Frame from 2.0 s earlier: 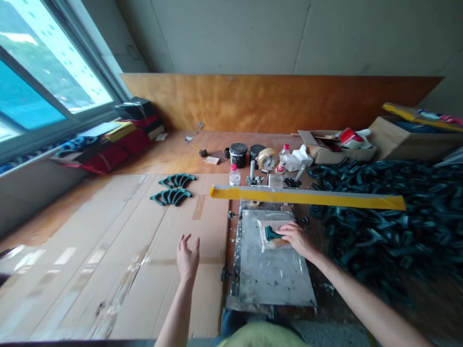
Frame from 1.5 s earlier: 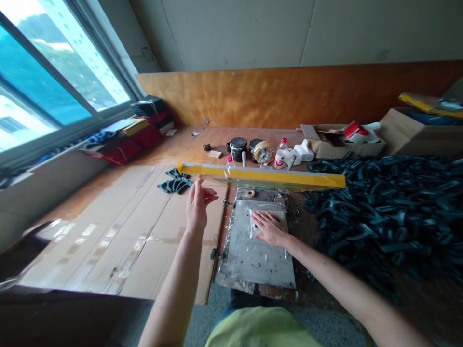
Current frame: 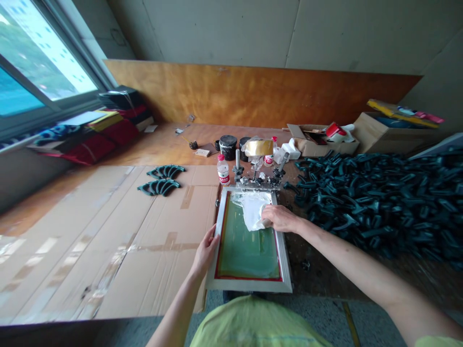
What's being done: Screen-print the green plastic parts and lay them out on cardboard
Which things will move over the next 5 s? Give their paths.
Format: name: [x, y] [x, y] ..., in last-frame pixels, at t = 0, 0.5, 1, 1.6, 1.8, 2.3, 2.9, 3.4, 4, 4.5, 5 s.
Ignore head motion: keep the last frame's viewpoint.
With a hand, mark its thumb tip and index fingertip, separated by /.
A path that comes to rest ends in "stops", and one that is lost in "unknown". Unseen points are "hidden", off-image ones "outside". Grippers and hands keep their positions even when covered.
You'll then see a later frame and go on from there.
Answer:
hinged screen-printing frame with green mesh: [249, 240] [250, 241] [259, 183] [263, 176] [263, 176] [263, 176] [266, 178] [251, 241] [249, 240] [250, 240] [259, 198]
small ink squeegee: [265, 216] [260, 204] hidden hidden hidden hidden hidden [258, 188] [266, 214] [260, 209] [260, 181]
green plastic handle part: hidden hidden [261, 219] [203, 242] [193, 248] stops
green plastic handle part: hidden hidden hidden hidden [314, 216] [311, 213] [255, 220] hidden hidden hidden [260, 220]
left hand: [220, 235]/[216, 227] [220, 234]/[215, 226] [201, 180]/[212, 185] [207, 236]/[206, 247] [194, 243]/[191, 255] [172, 232]/[176, 244] [199, 173]/[207, 184] [216, 236]/[213, 226] [218, 238]/[216, 231] [218, 237]/[216, 230] [203, 188]/[211, 190]
right hand: [268, 220]/[265, 224] [261, 210]/[254, 202] [278, 203]/[278, 204] [284, 225]/[280, 223] [319, 217]/[315, 213] [314, 216]/[310, 212] [258, 225]/[252, 223] [268, 195]/[265, 180] [271, 218]/[266, 223] [260, 212]/[254, 207] [278, 202]/[279, 205]

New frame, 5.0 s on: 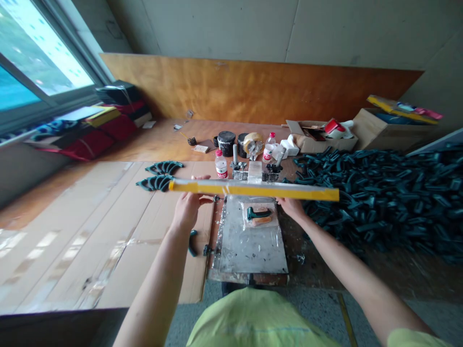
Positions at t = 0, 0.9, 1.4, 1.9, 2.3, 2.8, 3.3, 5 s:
hinged screen-printing frame with green mesh: [253, 190] [248, 167] [248, 167] [249, 225] [246, 233] [246, 233] [246, 233] [243, 165]
small ink squeegee: [255, 171] [255, 171] [255, 171] [255, 171] [254, 193] [256, 207] [256, 182] hidden
green plastic handle part: [258, 214] [175, 250] [183, 245] stops
green plastic handle part: hidden hidden [255, 214] hidden hidden hidden hidden [173, 255]
left hand: [200, 180]/[207, 183] [179, 247]/[179, 261] [195, 190]/[199, 192] [199, 213]/[209, 213] [216, 235]/[211, 226] [215, 235]/[212, 227] [210, 227]/[209, 219] [189, 209]/[190, 215]
right hand: [275, 197]/[276, 200] [316, 233]/[309, 233] [258, 217]/[257, 215] [280, 190]/[276, 185] [256, 199]/[254, 196] [261, 208]/[257, 211] [259, 185]/[254, 171] [265, 214]/[265, 212]

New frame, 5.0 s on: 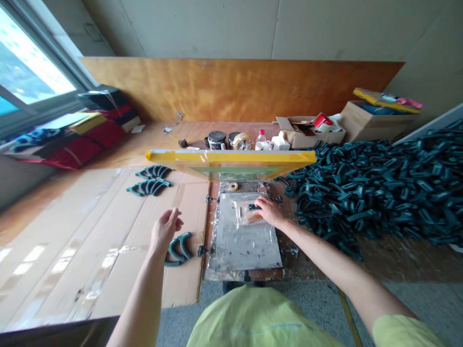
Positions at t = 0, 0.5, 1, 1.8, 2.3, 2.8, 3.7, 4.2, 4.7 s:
hinged screen-printing frame with green mesh: [233, 164] [238, 165] [239, 217] [239, 232] [239, 232] [242, 172] [233, 166] [233, 166] [239, 211]
small ink squeegee: hidden hidden [246, 174] [251, 204] [246, 191] hidden hidden hidden [244, 172]
green plastic handle part: [257, 207] [246, 212] hidden hidden hidden [250, 211] [151, 278] [156, 269] [156, 269]
left hand: [178, 211]/[180, 217] [179, 168]/[187, 177] [186, 206]/[196, 208] [207, 232]/[207, 227] [206, 230]/[204, 223] [182, 173]/[195, 178] [154, 276]/[159, 282] [176, 217]/[178, 225] [181, 197]/[196, 199]
right hand: [257, 211]/[257, 209] [249, 215]/[244, 215] [274, 189]/[268, 187] [255, 210]/[251, 213] [247, 197]/[239, 187] [261, 203]/[262, 194] [300, 212]/[297, 210] [241, 209]/[241, 210] unknown

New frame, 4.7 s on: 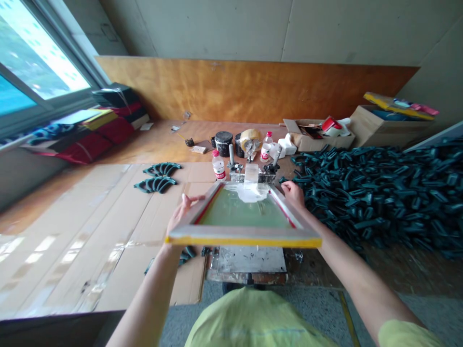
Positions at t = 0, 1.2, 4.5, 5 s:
hinged screen-printing frame with green mesh: [245, 212] [243, 233] [258, 172] [258, 172]
small ink squeegee: [252, 173] [253, 207] hidden hidden
green plastic handle part: [191, 252] [191, 252] [188, 244] [184, 234]
green plastic handle part: [184, 256] [184, 256] [178, 251] [174, 237]
green plastic handle part: [170, 256] [170, 256] [167, 257] [164, 240]
green plastic handle part: [163, 267] [163, 267] [158, 266] [154, 246]
green plastic handle part: hidden hidden [150, 280] [142, 255]
green plastic handle part: hidden hidden [315, 202] [300, 207]
left hand: [190, 197]/[203, 199] [212, 229]/[211, 224] [173, 261]/[161, 268] [183, 242]/[171, 246]

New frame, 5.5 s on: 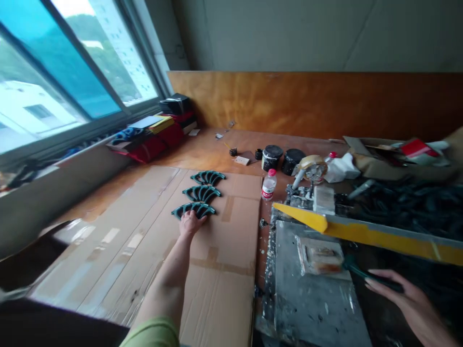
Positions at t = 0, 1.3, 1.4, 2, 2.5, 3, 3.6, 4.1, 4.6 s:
hinged screen-printing frame with green mesh: [365, 234] [351, 288] [334, 300] [313, 285] [318, 289] [330, 301] [381, 229] stops
small ink squeegee: [324, 200] [324, 200] [324, 200] [324, 229] [332, 253] [319, 228] hidden hidden hidden
green plastic handle part: [367, 275] hidden hidden hidden hidden hidden [333, 263] [295, 269] [254, 276]
left hand: [205, 217]/[197, 214] [272, 243]/[278, 245] [277, 264]/[274, 255] [275, 273]/[264, 253] [280, 275]/[266, 256] [284, 277]/[266, 253] [288, 223]/[287, 220] unknown
right hand: [371, 278]/[369, 274] [357, 260]/[347, 253] [359, 243]/[351, 231] [325, 234]/[325, 232] [337, 260]/[333, 264] [322, 238]/[315, 222] [330, 264]/[328, 257] [386, 286]/[380, 283] [378, 271]/[381, 273]

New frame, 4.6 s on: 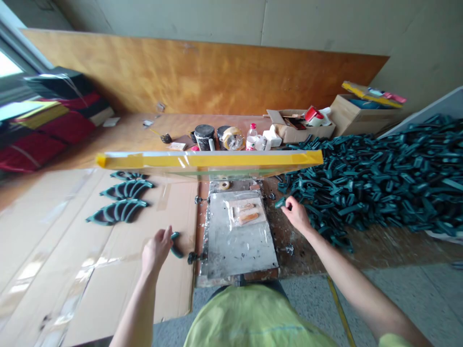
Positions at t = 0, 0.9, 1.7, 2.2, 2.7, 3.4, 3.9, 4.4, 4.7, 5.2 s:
hinged screen-printing frame with green mesh: [216, 164] [230, 229] [233, 233] [233, 235] [234, 168] [235, 162] [235, 162] [233, 222] [235, 232] [235, 232]
small ink squeegee: hidden [237, 173] [247, 208] [239, 193] hidden hidden hidden [236, 172] [235, 183] [246, 206]
green plastic handle part: [284, 203] hidden hidden hidden [244, 212] [158, 252] [157, 258] stops
left hand: [174, 227]/[174, 236] [174, 215]/[186, 216] [198, 235]/[196, 227] [197, 235]/[194, 226] [160, 176]/[179, 180] [167, 249]/[175, 261] [170, 209]/[174, 215] [172, 211]/[188, 210] [199, 234]/[193, 224] [198, 235]/[198, 227]
right hand: [281, 208]/[283, 209] [267, 196]/[263, 200] [253, 211]/[249, 216] [239, 201]/[232, 194] [256, 198]/[256, 193] [290, 218]/[281, 218] [259, 211]/[254, 205] [261, 203]/[255, 201] [242, 189]/[237, 181] [250, 210]/[247, 215]

